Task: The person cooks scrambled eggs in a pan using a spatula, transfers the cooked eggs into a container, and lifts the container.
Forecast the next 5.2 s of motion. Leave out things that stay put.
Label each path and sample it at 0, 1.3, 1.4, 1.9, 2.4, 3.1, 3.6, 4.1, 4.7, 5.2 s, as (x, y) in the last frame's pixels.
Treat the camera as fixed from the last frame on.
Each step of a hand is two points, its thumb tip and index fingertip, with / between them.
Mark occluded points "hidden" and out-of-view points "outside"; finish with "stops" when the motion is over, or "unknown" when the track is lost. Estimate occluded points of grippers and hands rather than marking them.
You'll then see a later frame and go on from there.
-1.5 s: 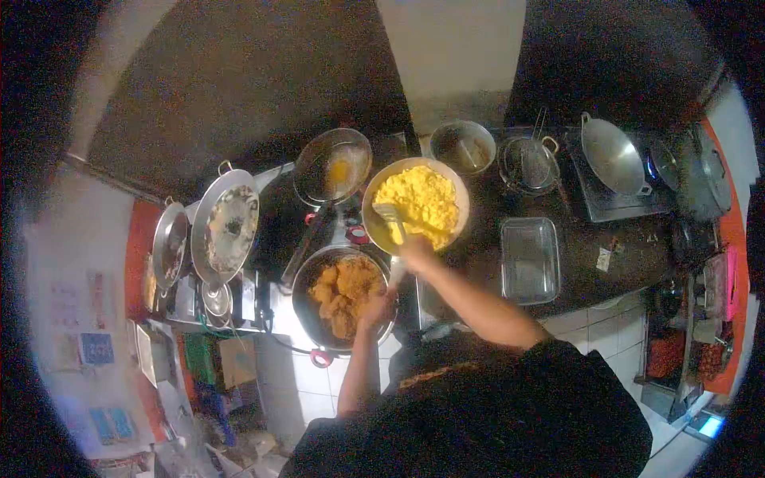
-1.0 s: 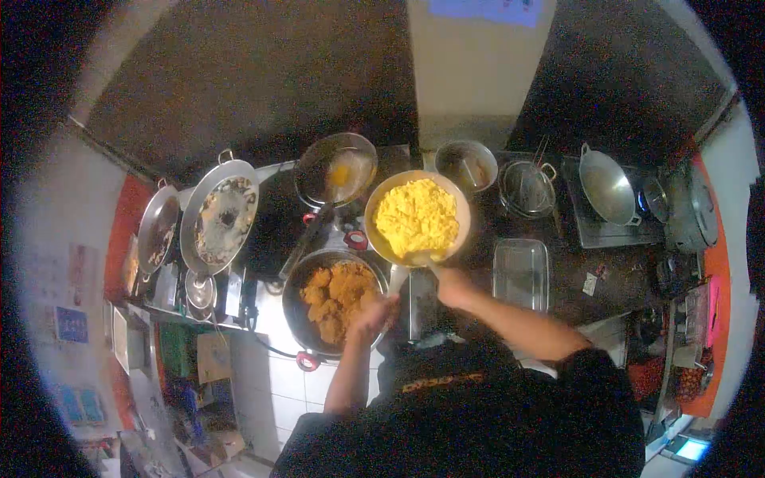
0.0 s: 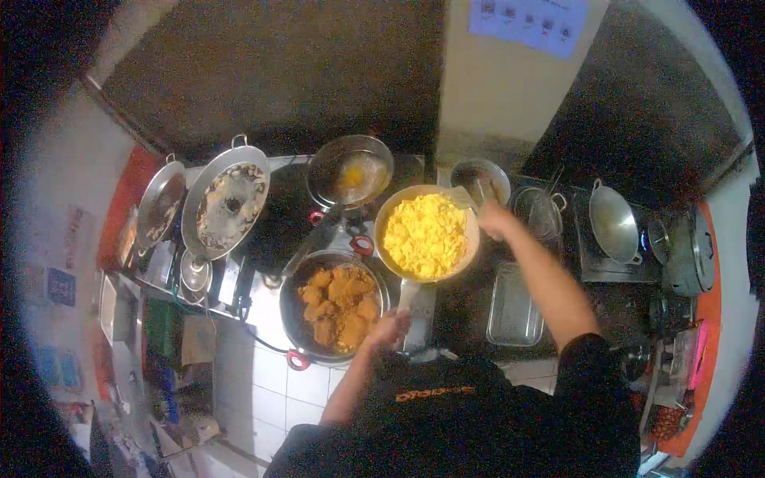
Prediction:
grey slotted spatula: (467, 202) (446, 221) (437, 222) (448, 213) (439, 231) (451, 207) (422, 223) (436, 201) (442, 232) (437, 236)
left hand: (408, 309)/(410, 314) (435, 309)/(437, 317) (433, 312)/(435, 319) (404, 309)/(407, 319) (392, 299)/(393, 316) (394, 301)/(394, 317) (391, 301)/(384, 308) (388, 300)/(380, 309) (388, 311)/(387, 316) (389, 308)/(391, 314)
right hand: (479, 217)/(481, 226) (461, 235)/(463, 242) (463, 247)/(460, 247) (476, 225)/(471, 223) (463, 251)/(458, 241) (477, 216)/(481, 219) (444, 228)/(443, 227) (437, 202)/(435, 201) (460, 246)/(441, 231) (457, 250)/(452, 244)

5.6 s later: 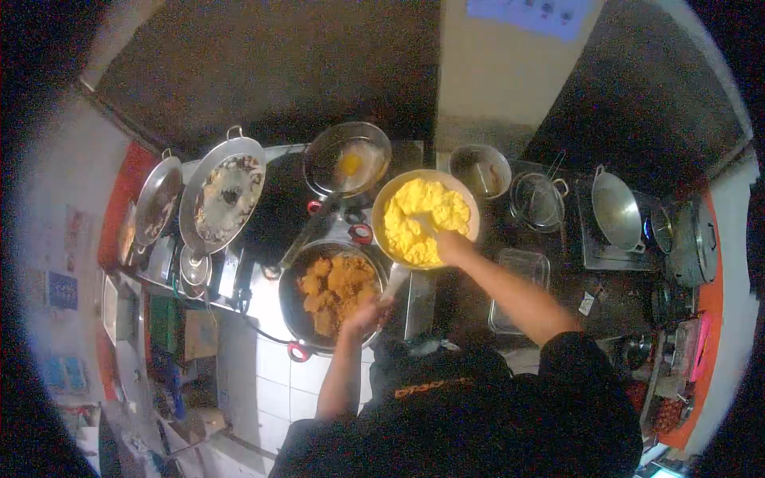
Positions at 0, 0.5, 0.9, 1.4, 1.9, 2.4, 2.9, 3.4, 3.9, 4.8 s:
grey slotted spatula: (427, 225) (465, 204) (434, 240) (449, 253) (443, 202) (458, 250) (425, 211) (434, 250) (430, 223) (451, 210)
left hand: (392, 300)/(392, 304) (405, 301)/(406, 308) (408, 301)/(412, 308) (410, 303)/(414, 313) (408, 312)/(419, 313) (420, 352)/(424, 344) (417, 350)/(412, 351) (399, 318)/(406, 326) (423, 306)/(423, 316) (423, 302)/(424, 315)
right hand: (442, 246)/(436, 231) (467, 224)/(467, 226) (458, 260)/(437, 235) (474, 273)/(478, 273) (464, 220)/(464, 222) (489, 260)/(480, 254) (445, 225)/(430, 215) (463, 271)/(464, 272) (438, 247)/(434, 245) (457, 224)/(458, 228)

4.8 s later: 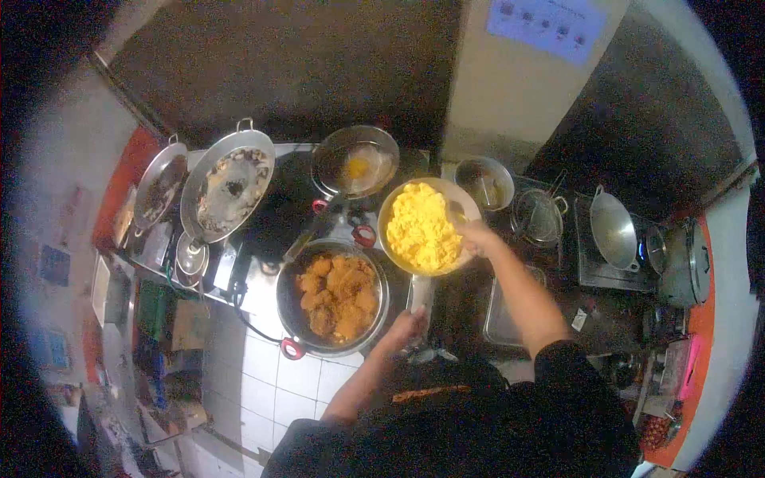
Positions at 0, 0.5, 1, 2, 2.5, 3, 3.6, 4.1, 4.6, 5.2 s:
beige frying pan: (429, 227) (429, 227) (429, 227) (435, 228) (450, 260) (495, 357) (536, 304) (535, 301) (539, 302) (519, 293)
grey slotted spatula: (457, 217) (447, 220) (453, 233) (482, 255) (518, 272) (554, 366) (586, 320) (552, 290) (554, 298) (562, 315)
left hand: (423, 306)/(423, 319) (421, 308)/(422, 320) (420, 305)/(421, 318) (433, 306)/(428, 317) (449, 358)/(445, 364) (467, 437)/(462, 441) (522, 374)/(517, 381) (526, 369)/(519, 375) (528, 365)/(519, 368) (493, 359)/(493, 364)
right hand: (461, 232)/(462, 236) (462, 242)/(465, 242) (459, 247)/(465, 255) (494, 278)/(496, 282) (540, 308)/(534, 313) (562, 403)/(553, 402) (589, 352)/(584, 351) (554, 301)/(554, 301) (557, 305)/(554, 301) (571, 331)/(564, 324)

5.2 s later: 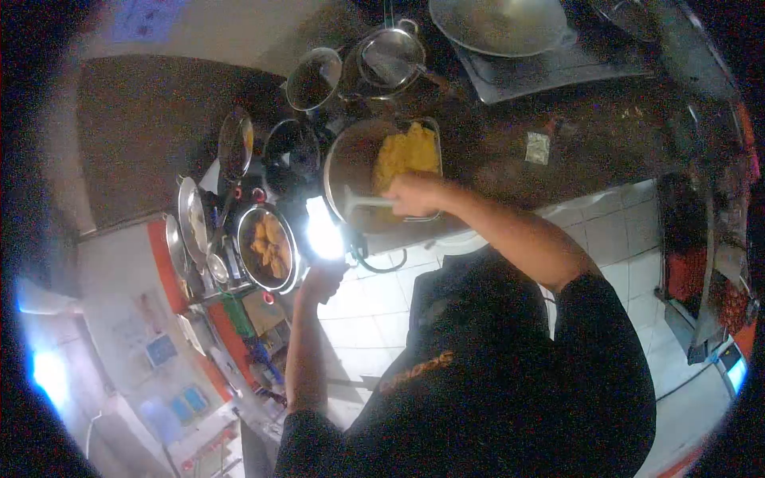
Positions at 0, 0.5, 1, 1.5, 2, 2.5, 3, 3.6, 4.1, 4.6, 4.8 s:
beige frying pan: (371, 174) (363, 177) (364, 176) (364, 175) (365, 175) (367, 171) (368, 174) (364, 176) (357, 167) (362, 161) (363, 158)
grey slotted spatula: (365, 201) (369, 191) (384, 178) (370, 174) (381, 195) (387, 210) (403, 198) (403, 179) (415, 173) (400, 197) (414, 190)
left hand: (341, 268)/(346, 272) (342, 268)/(337, 270) (344, 266)/(338, 268) (343, 267)/(338, 268) (347, 265)/(341, 267) (354, 265)/(350, 266) (353, 262)/(352, 266) (351, 269)/(350, 268) (348, 260)/(346, 259) (349, 246)/(348, 248) (344, 247)/(346, 249)
right hand: (403, 213)/(392, 204) (394, 207)/(387, 200) (407, 194)/(401, 187) (398, 188)/(389, 181) (412, 203)/(410, 202) (407, 209)/(405, 208) (414, 201)/(419, 200) (428, 195)/(432, 190) (421, 179)/(431, 182) (409, 204)/(417, 200) (417, 191)/(420, 190)

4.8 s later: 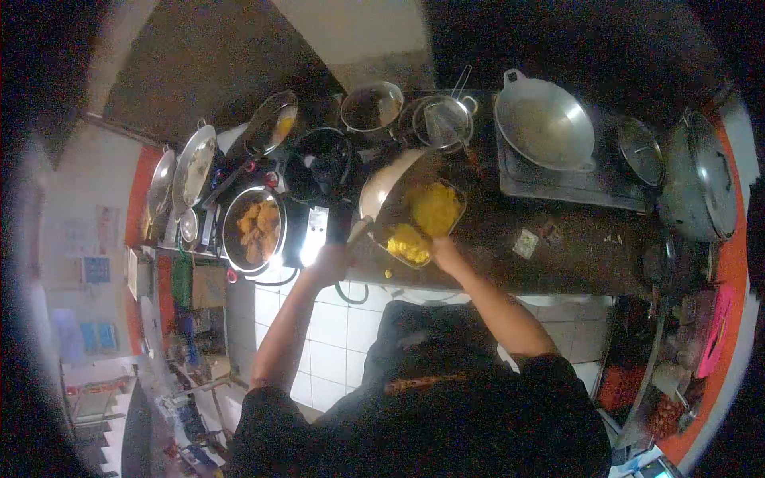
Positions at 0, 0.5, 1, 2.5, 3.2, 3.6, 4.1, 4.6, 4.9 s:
beige frying pan: (398, 195) (396, 185) (367, 189) (320, 271) (335, 266) (316, 271) (305, 262) (278, 207) (291, 169)
grey slotted spatula: (423, 238) (442, 224) (452, 220) (416, 292) (411, 283) (420, 289) (442, 242) (362, 196) (308, 186)
left hand: (349, 259)/(348, 262) (344, 261)/(341, 262) (334, 284)/(329, 289) (327, 355)/(325, 355) (323, 343)/(318, 346) (308, 350)/(305, 353) (300, 350)/(299, 352) (275, 295)/(278, 299) (279, 239)/(278, 242)
right hand: (426, 239)/(427, 240) (446, 235)/(448, 234) (457, 242)/(459, 245) (428, 308)/(426, 316) (413, 298)/(417, 304) (426, 308)/(428, 313) (442, 277)/(446, 261) (335, 246)/(347, 214) (266, 201)/(269, 200)

